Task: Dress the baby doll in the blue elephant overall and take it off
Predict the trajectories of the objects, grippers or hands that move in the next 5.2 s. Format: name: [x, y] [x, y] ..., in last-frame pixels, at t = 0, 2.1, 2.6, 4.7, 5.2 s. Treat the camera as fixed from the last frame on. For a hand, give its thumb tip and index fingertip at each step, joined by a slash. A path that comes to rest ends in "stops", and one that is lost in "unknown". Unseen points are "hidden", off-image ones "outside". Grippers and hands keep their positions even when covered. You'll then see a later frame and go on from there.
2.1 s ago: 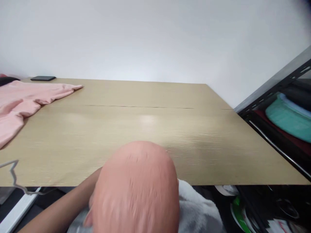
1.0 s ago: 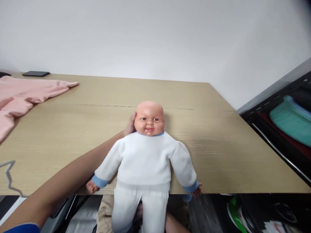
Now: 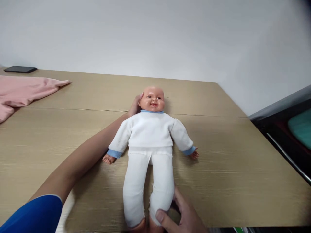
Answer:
baby doll in white clothes: [151, 144] [153, 134] [153, 133] [151, 130] [151, 130]
blue elephant overall: hidden hidden hidden outside [170, 227]
left hand: [143, 91]/[153, 96] [150, 89]/[155, 92] [149, 89]/[155, 92] unknown

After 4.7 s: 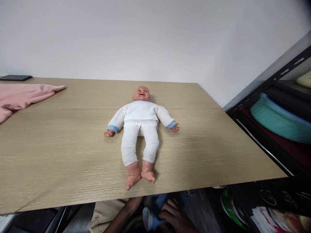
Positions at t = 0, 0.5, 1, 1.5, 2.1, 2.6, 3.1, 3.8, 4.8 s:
blue elephant overall: [155, 212] [164, 209] [163, 212] outside [159, 218] [141, 200] [134, 183] [138, 176] [132, 197]

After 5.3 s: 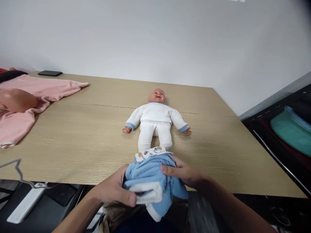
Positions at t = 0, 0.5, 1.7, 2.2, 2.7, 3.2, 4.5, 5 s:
blue elephant overall: [153, 178] [148, 172] [149, 180] [149, 177] [151, 165] [150, 155] [161, 158] [161, 161]
left hand: [136, 204]/[152, 184] [147, 173]/[146, 166] [141, 177]/[141, 178] [141, 177]/[146, 162] [136, 161]/[139, 149] [134, 147]/[136, 147] [160, 153]/[157, 149] [165, 148]/[164, 150]
right hand: [160, 169]/[148, 165] [149, 173]/[150, 167] [152, 171]/[153, 174] [156, 173]/[148, 155] [154, 163]/[149, 157] [155, 152]/[160, 154] [170, 143]/[171, 151] [168, 160]/[162, 158]

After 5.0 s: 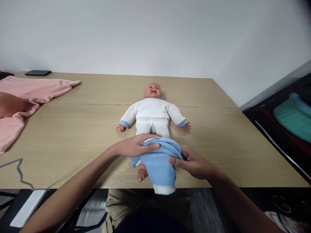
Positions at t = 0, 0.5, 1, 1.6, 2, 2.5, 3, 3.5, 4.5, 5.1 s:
blue elephant overall: [158, 161] [158, 155] [163, 157] [164, 167] [163, 170] [163, 169] [161, 156] [158, 155] [152, 137] [154, 131]
left hand: [161, 147]/[161, 148] [158, 149]/[161, 145] [160, 162]/[162, 155] [156, 164]/[159, 153] [157, 164]/[162, 153] [155, 167]/[160, 156] [158, 167]/[153, 158] [146, 147]/[147, 140] [138, 121]/[136, 124] [141, 114]/[143, 116]
right hand: [165, 160]/[160, 157] [166, 147]/[166, 156] [163, 163]/[167, 150] [171, 170]/[170, 157] [166, 179]/[166, 167] [167, 174]/[169, 158] [171, 159]/[171, 156] [173, 141]/[172, 142] [164, 118]/[167, 121] [169, 114]/[169, 118]

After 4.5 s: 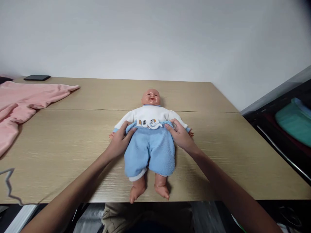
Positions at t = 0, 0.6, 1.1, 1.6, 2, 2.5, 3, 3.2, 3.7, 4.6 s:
baby doll in white clothes: [151, 129] [151, 122] [152, 125] [156, 130] [156, 129] [154, 123] stops
blue elephant overall: [150, 145] [153, 138] [154, 144] [158, 146] [158, 144] [157, 139] [154, 135] stops
left hand: [136, 128]/[134, 130] [139, 120]/[142, 122] [136, 140]/[141, 130] [138, 132]/[143, 133] [137, 129]/[139, 130] [142, 119]/[140, 123] [139, 117]/[139, 119] [140, 116]/[140, 117] [134, 113]/[134, 116] [137, 128]/[138, 126]
right hand: [163, 124]/[166, 127] [168, 120]/[168, 124] [172, 141]/[168, 135] [178, 133]/[171, 132] [178, 131]/[173, 130] [167, 115]/[167, 119] [169, 117]/[169, 121] [165, 115]/[167, 119] [167, 118]/[169, 113] [137, 108]/[128, 105]

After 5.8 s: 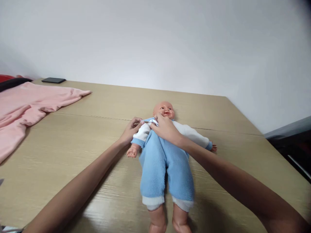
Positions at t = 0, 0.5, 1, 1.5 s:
blue elephant overall: [165, 159] [167, 158] [171, 154] [169, 153]
left hand: [146, 122]/[142, 123] [152, 119]/[150, 122] [148, 133]/[144, 125] [147, 131]/[143, 126]
right hand: [153, 123]/[153, 122] [149, 120]/[151, 124] [163, 115]/[166, 117] [173, 128]/[174, 130]

